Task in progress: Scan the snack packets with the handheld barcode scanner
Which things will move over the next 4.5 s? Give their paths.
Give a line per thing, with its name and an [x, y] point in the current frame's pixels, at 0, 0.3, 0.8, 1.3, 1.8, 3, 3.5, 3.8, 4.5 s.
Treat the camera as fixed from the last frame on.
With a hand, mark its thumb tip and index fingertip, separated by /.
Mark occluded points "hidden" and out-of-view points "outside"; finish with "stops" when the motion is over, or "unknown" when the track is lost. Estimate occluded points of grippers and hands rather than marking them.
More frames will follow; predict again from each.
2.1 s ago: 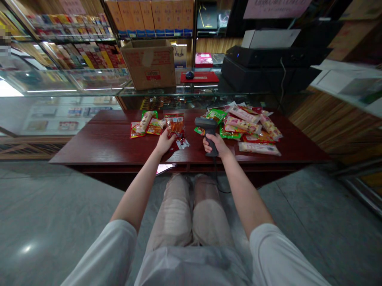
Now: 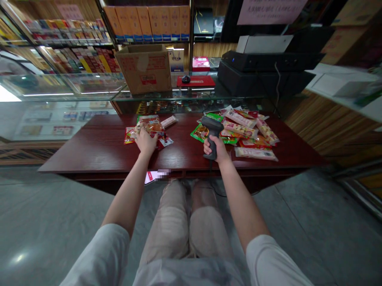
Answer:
black handheld barcode scanner: [213, 133] [218, 132] [221, 131] [221, 131] [208, 130] [203, 135] [224, 126] [261, 122] [261, 116]
green-edged snack packet: [201, 133] [201, 133] [207, 126] [193, 122] [158, 119] hidden [156, 122] [161, 120] [166, 124]
left hand: [157, 135]/[145, 126] [161, 133]/[155, 124] [204, 133]/[195, 126] [194, 130]/[189, 125] [159, 123]/[155, 117] unknown
right hand: [209, 135]/[206, 136] [214, 133]/[211, 132] [218, 132]/[214, 131] [217, 133]/[213, 131] [206, 132]/[202, 132] [201, 138]/[197, 139] [222, 128]/[218, 129] [256, 125]/[252, 128] [259, 116]/[254, 117]

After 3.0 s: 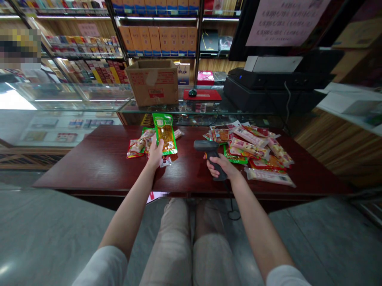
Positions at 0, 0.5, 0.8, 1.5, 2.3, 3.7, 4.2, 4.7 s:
black handheld barcode scanner: [212, 154] [235, 146] [276, 144] [274, 136] [242, 145] [230, 145] [220, 140] [219, 142]
green-edged snack packet: hidden [162, 139] [168, 139] [177, 148] stops
red and clear snack packet: [220, 133] [220, 133] [220, 133] [223, 132] [189, 124] [183, 135] stops
right hand: [210, 158]/[206, 158] [233, 149]/[228, 149] [272, 148]/[267, 149] [272, 136]/[266, 136] [239, 148]/[234, 147] [228, 147]/[224, 147] [216, 144]/[214, 143] [214, 147]/[212, 146]

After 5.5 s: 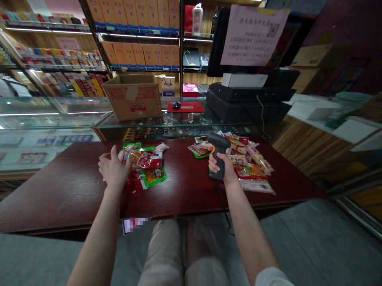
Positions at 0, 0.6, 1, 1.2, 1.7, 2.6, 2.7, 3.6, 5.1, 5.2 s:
black handheld barcode scanner: [219, 150] [246, 151] [250, 153] [247, 155] [234, 153] [205, 159] [205, 160] [242, 153] [242, 146] [238, 145]
red and clear snack packet: [142, 159] [115, 162] stops
pink wrapped snack bar: [227, 143] [227, 143] [217, 147] [216, 147] [187, 144] [174, 147] [174, 147] [152, 154] [163, 155] [163, 155]
pink wrapped snack bar: [238, 159] [238, 159] [238, 159] [238, 159] [238, 159] [238, 159] [238, 159] [238, 159] [206, 149] [199, 144]
left hand: [129, 159]/[115, 147] [176, 153]/[176, 149] [205, 149]/[204, 138] [205, 152]/[203, 144] [178, 152]/[176, 144] [170, 154]/[168, 148] [170, 155]/[168, 148] [169, 163]/[169, 153] [194, 156]/[193, 155] [187, 152]/[188, 153]
right hand: [216, 154]/[209, 151] [242, 154]/[240, 155] [246, 157]/[242, 155] [243, 158]/[239, 156] [230, 158]/[229, 159] [202, 163]/[199, 163] [202, 163]/[199, 163] [237, 157]/[236, 156] [241, 147]/[238, 149] [236, 146]/[235, 148]

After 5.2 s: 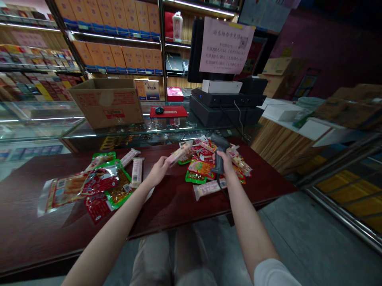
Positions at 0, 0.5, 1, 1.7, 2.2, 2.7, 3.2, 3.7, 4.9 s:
black handheld barcode scanner: [220, 150] [191, 155] [185, 162] [193, 159] [202, 154] [210, 152] [211, 152] [214, 151] [204, 158]
pink wrapped snack bar: [178, 154] [152, 146] [148, 151] [139, 148] [109, 166] [105, 173] stops
red and clear snack packet: [181, 154] [181, 154] [181, 154] [181, 154] [181, 154] [181, 154] [181, 154] [188, 151] [157, 148]
left hand: [170, 160]/[171, 161] [146, 151]/[152, 153] [143, 151]/[152, 153] [140, 154]/[143, 152] [119, 174]/[110, 165] [141, 173]/[142, 169] [171, 164]/[167, 156] [177, 157]/[176, 156] [151, 160]/[154, 150]
right hand: [218, 151]/[217, 153] [188, 159]/[188, 159] [183, 166]/[180, 166] [191, 162]/[188, 162] [200, 157]/[196, 157] [207, 154]/[204, 156] [210, 154]/[206, 155] [212, 153]/[208, 153] [202, 161]/[199, 161]

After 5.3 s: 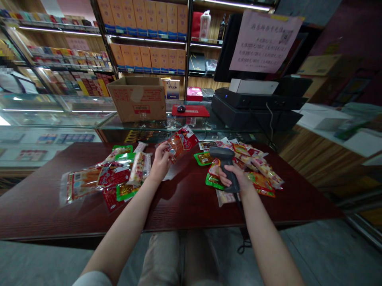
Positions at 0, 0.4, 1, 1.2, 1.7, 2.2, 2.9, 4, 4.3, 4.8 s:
black handheld barcode scanner: [226, 163] [220, 165] [218, 165] [218, 166] [219, 165] [231, 159] [242, 157] [238, 158] [232, 160] [221, 163]
red and clear snack packet: [180, 143] [183, 146] [185, 153] [184, 154] [185, 153] [139, 154] stops
green-edged snack packet: [204, 158] [204, 158] [204, 158] [204, 158] [204, 158] [204, 158] [204, 158] [199, 160] [193, 159] [176, 148]
left hand: [169, 157]/[172, 157] [174, 157]/[174, 157] [177, 163]/[178, 164] [176, 162]/[178, 164] [176, 162]/[178, 165] [140, 159]/[140, 155] [190, 162]/[186, 157] [188, 159]/[189, 157] [181, 154]/[180, 154] [170, 144]/[171, 144]
right hand: [224, 167]/[221, 167] [218, 170]/[211, 168] [216, 171]/[211, 170] [215, 172]/[212, 171] [216, 170]/[212, 169] [229, 163]/[225, 163] [239, 160]/[234, 160] [235, 161]/[232, 161] [229, 163]/[227, 163] [221, 168]/[221, 170]

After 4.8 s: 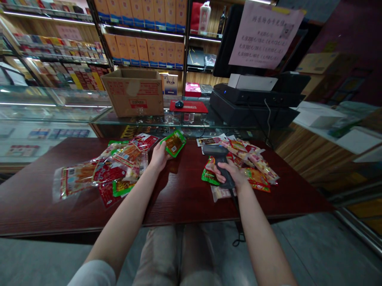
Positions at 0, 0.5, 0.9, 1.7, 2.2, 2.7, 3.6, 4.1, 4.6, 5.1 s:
black handheld barcode scanner: [219, 159] [219, 160] [219, 159] [220, 159] [219, 160] [220, 159] [247, 150] [255, 147] [248, 150] [232, 147]
green-edged snack packet: [173, 144] [177, 142] [177, 142] [142, 145] [149, 147] [156, 149] [146, 153] stops
white and red snack packet: [208, 141] [208, 141] [208, 141] [208, 141] [208, 141] [208, 141] [208, 141] [210, 140] [207, 144] [180, 137]
left hand: [167, 140]/[169, 140] [167, 138]/[171, 136] [167, 138]/[171, 137] [130, 141]/[129, 137] [142, 147]/[147, 143] [167, 155]/[163, 148] [179, 160]/[178, 153] [208, 149]/[208, 140] [203, 152]/[199, 149] [177, 139]/[179, 139]
right hand: [218, 164]/[218, 166] [217, 165]/[219, 168] [217, 165]/[217, 167] [218, 164]/[219, 167] [217, 165]/[218, 167] [218, 164]/[220, 167] [242, 150]/[241, 151] [250, 148]/[249, 150] [243, 151]/[242, 153] [229, 148]/[226, 149]

